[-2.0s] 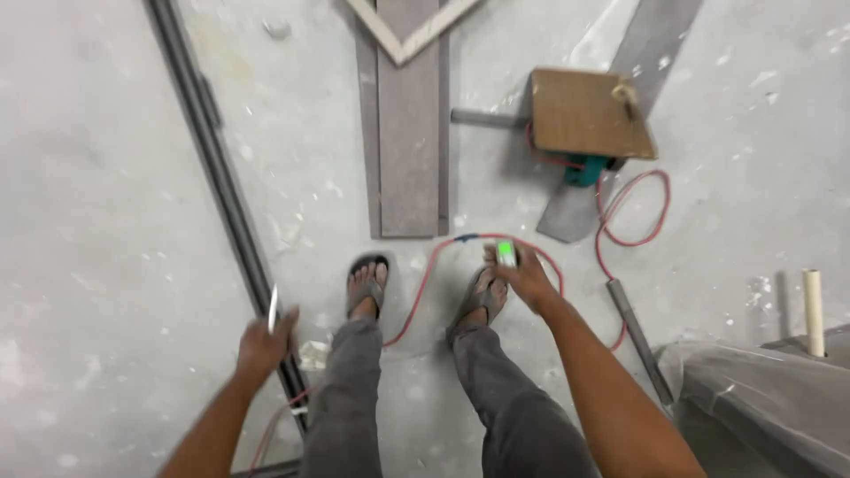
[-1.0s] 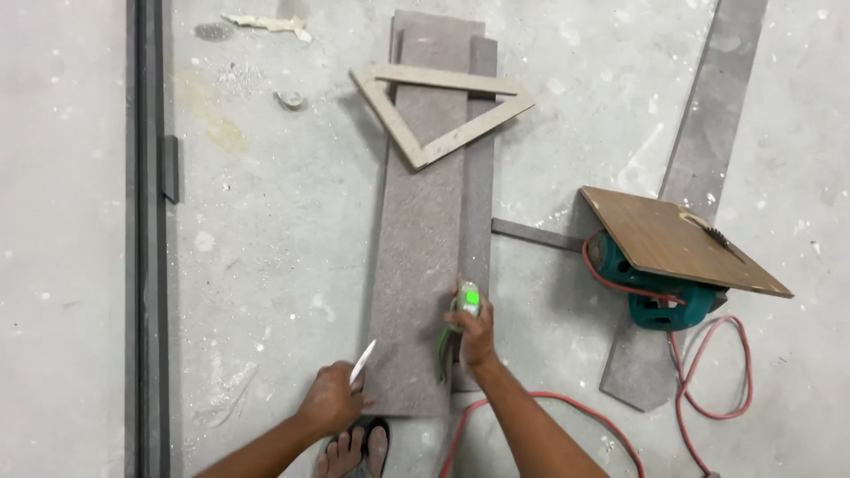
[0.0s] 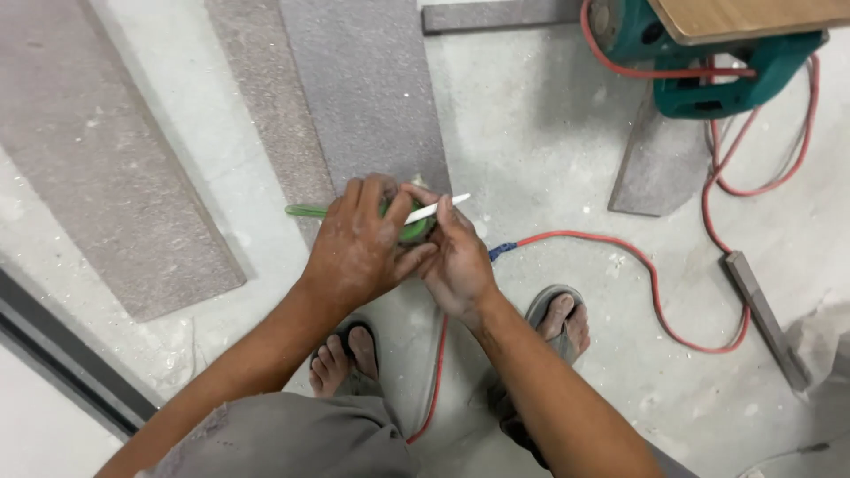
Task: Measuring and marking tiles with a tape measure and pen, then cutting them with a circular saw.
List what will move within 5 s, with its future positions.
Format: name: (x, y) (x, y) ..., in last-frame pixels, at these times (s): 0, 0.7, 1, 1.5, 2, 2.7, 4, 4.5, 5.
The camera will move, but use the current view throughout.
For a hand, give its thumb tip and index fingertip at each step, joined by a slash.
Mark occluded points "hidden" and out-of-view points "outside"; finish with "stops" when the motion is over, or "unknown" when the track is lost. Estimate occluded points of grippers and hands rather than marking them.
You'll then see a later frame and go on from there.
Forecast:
green tape measure: (412, 220) (377, 259) (355, 227) (377, 235) (375, 240) (376, 238) (362, 274) (362, 264) (354, 261)
white pen with blue cap: (437, 207) (449, 221) (514, 178) (514, 184) (515, 209) (523, 169) (482, 227) stops
left hand: (424, 250)/(406, 198) (400, 266)/(376, 224) (379, 232)/(343, 215) (375, 244)/(360, 219) (376, 237)/(366, 232) (375, 235)/(368, 232) (374, 235)/(366, 232) (372, 228)/(362, 224) (368, 216)/(359, 213)
right hand: (452, 201)/(407, 193) (419, 250)/(444, 233) (476, 187)/(499, 192) (467, 189)/(496, 200) (535, 171)/(517, 174) (476, 219)/(500, 193) (441, 214)/(449, 215) stops

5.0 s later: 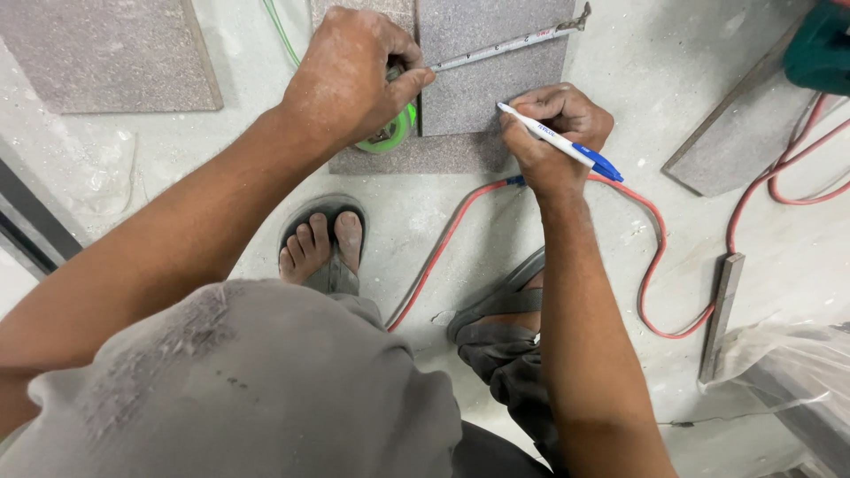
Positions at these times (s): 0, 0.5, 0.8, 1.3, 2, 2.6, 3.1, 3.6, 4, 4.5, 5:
green tape measure: (386, 130) (381, 106) (387, 107) (347, 59) outside outside outside outside outside stops
white pen with blue cap: (559, 141) (577, 109) (621, 103) (686, 142) (703, 158) outside outside outside outside stops
dark gray tile plank: (489, 56) (489, 56) (489, 56) outside (605, 26) outside stops
left hand: (425, 74)/(413, 66) (423, 47)/(408, 46) (411, 43)/(393, 41) outside outside outside outside outside outside outside outside
right hand: (512, 109)/(524, 117) (521, 82)/(532, 85) (601, 49)/(599, 22) (675, 102)/(651, 140) (704, 108)/(699, 108) outside outside outside outside outside outside

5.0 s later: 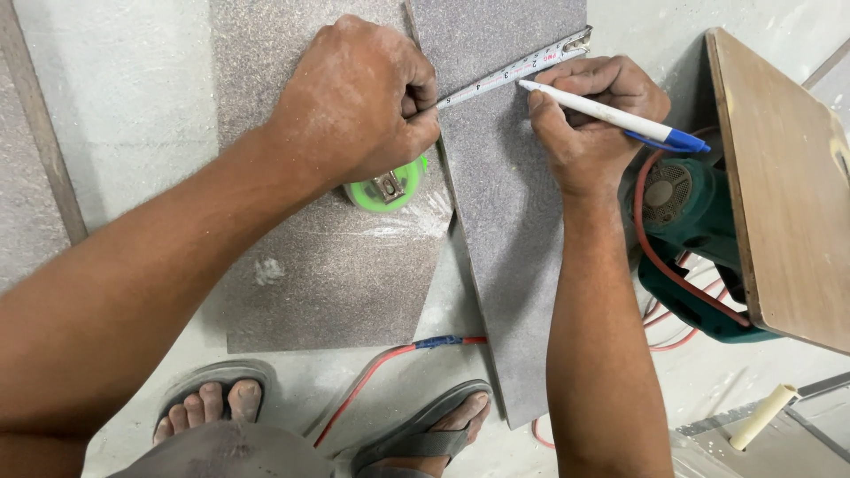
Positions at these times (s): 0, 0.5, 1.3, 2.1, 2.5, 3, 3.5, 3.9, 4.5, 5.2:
green tape measure: (386, 185) (391, 180) (371, 171) (362, 402) (259, 316) outside hidden hidden hidden hidden
white pen with blue cap: (612, 116) (612, 114) (592, 356) (622, 277) (548, 215) (617, 303) (520, 217) (508, 232) (527, 222) (539, 216)
dark gray tile plank: (505, 193) (505, 193) (529, 220) (511, 135) outside outside (488, 96) (541, 26) (579, 39) (655, 70)
left hand: (416, 111)/(417, 108) (419, 97)/(416, 98) (396, 60)/(399, 42) (426, 373)/(406, 359) (364, 241)/(303, 256) (208, 451)/(177, 306) (355, 352)/(335, 218) (359, 334)/(357, 239) (364, 325)/(364, 230) (380, 316)/(381, 224)
right hand: (541, 82)/(565, 94) (543, 81)/(564, 90) (599, 339)/(597, 328) (588, 265)/(582, 266) (520, 196)/(501, 195) (586, 314)/(578, 300) (451, 237)/(495, 262) (448, 262)/(477, 275) (460, 245)/(491, 254) (469, 237)/(511, 255)

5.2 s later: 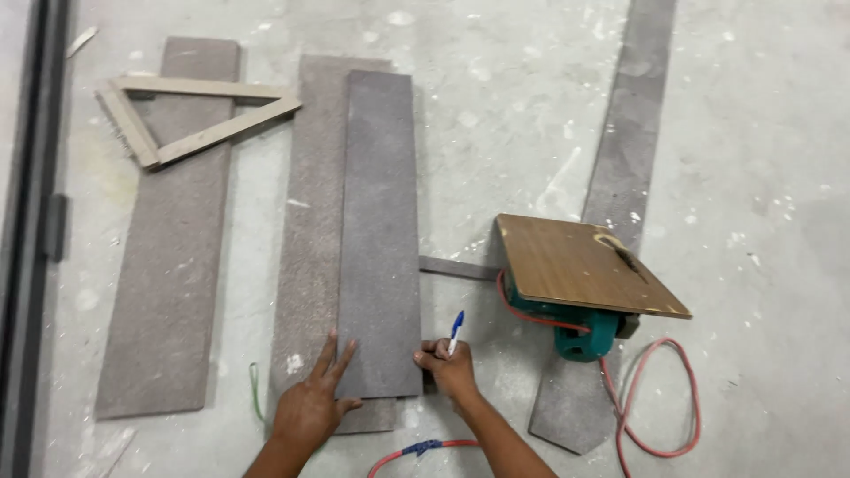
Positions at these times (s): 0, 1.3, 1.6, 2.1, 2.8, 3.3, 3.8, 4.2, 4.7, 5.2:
white pen with blue cap: (456, 332) (460, 332) (457, 336) (473, 331) (392, 334) (451, 386) (408, 399) (407, 391) (398, 384) (427, 356)
brownish speckled tile plank: (177, 219) (177, 219) (179, 223) (160, 198) (279, 245) (348, 247) (356, 260) (355, 256) (346, 248) (349, 277)
dark gray tile plank: (380, 228) (348, 241) (352, 238) (461, 281) stops
left hand: (359, 409)/(351, 342) (261, 384)/(236, 386) (215, 383)/(127, 330) (98, 364)/(231, 301) (290, 341)/(300, 346) (371, 381)/(343, 364) (354, 385)/(314, 366) (347, 370)/(315, 359) (342, 365)/(314, 357) (306, 347)/(249, 373)
right hand: (419, 359)/(447, 362) (437, 336)/(434, 352) (436, 342)/(434, 358) (448, 330)/(443, 356) (354, 381)/(396, 375) (403, 415)/(441, 423) (376, 432)/(412, 434) (375, 424)/(408, 425) (369, 420)/(403, 420) (413, 373)/(426, 394)

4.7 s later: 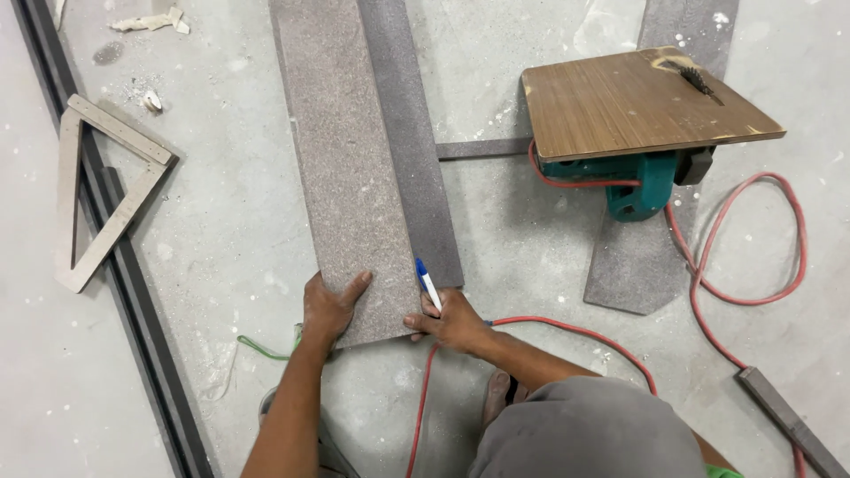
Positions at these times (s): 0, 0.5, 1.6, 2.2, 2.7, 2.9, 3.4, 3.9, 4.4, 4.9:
white pen with blue cap: (428, 284) (453, 253) (488, 249) (499, 256) (500, 239) (499, 242) (508, 273) (511, 263) (503, 243) (483, 235)
brownish speckled tile plank: (345, 162) (360, 192) (366, 187) (366, 183) (363, 173) (364, 173) (373, 176) (375, 172) (372, 181) (379, 192)
left hand: (370, 276)/(348, 274) (336, 266)/(295, 297) (397, 351)/(370, 272) (398, 342)/(373, 274) (387, 325)/(352, 262) (395, 335)/(354, 257) (400, 346)/(363, 279) (399, 326)/(367, 268) (395, 323)/(349, 264) (433, 229)/(356, 183)
right hand: (406, 320)/(438, 316) (441, 272)/(460, 289) (453, 277)/(480, 280) (461, 280)/(486, 285) (459, 259)/(485, 266) (459, 260)/(486, 272) (466, 285)/(491, 300) (468, 275)/(491, 291) (462, 253)/(486, 266) (453, 268)/(483, 269)

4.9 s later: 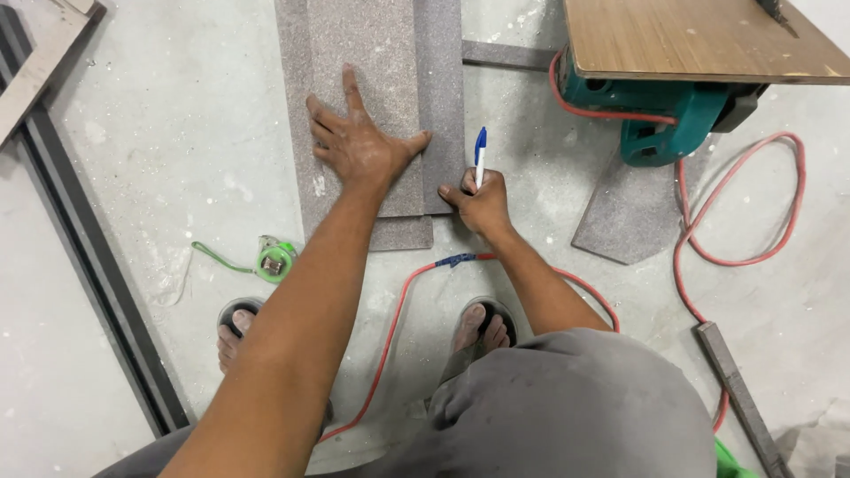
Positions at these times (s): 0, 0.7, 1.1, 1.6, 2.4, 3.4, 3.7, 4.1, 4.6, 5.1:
white pen with blue cap: (479, 157) (431, 196) (429, 197) (421, 197) (439, 196) (435, 228) (434, 228) (430, 233) (429, 223) (429, 218)
brownish speckled tile plank: (365, 86) (358, 63) (360, 71) (361, 70) (363, 86) (364, 110) (365, 108) (364, 110) (360, 52) (359, 34)
left hand: (425, 141)/(340, 68) (428, 171)/(349, 103) (430, 163)/(355, 96) (424, 170)/(354, 102) (429, 175)/(355, 109) (427, 170)/(349, 109) (426, 169)/(347, 107) (426, 170)/(348, 107) (425, 125)/(346, 57) outside
right hand: (441, 190)/(474, 195) (449, 196)/(447, 198) (447, 204)/(442, 209) (444, 207)/(429, 201) (447, 202)/(441, 200) (414, 236)/(425, 218) (414, 237)/(424, 219) (417, 239)/(431, 237) (415, 228)/(421, 218) (413, 233)/(421, 213)

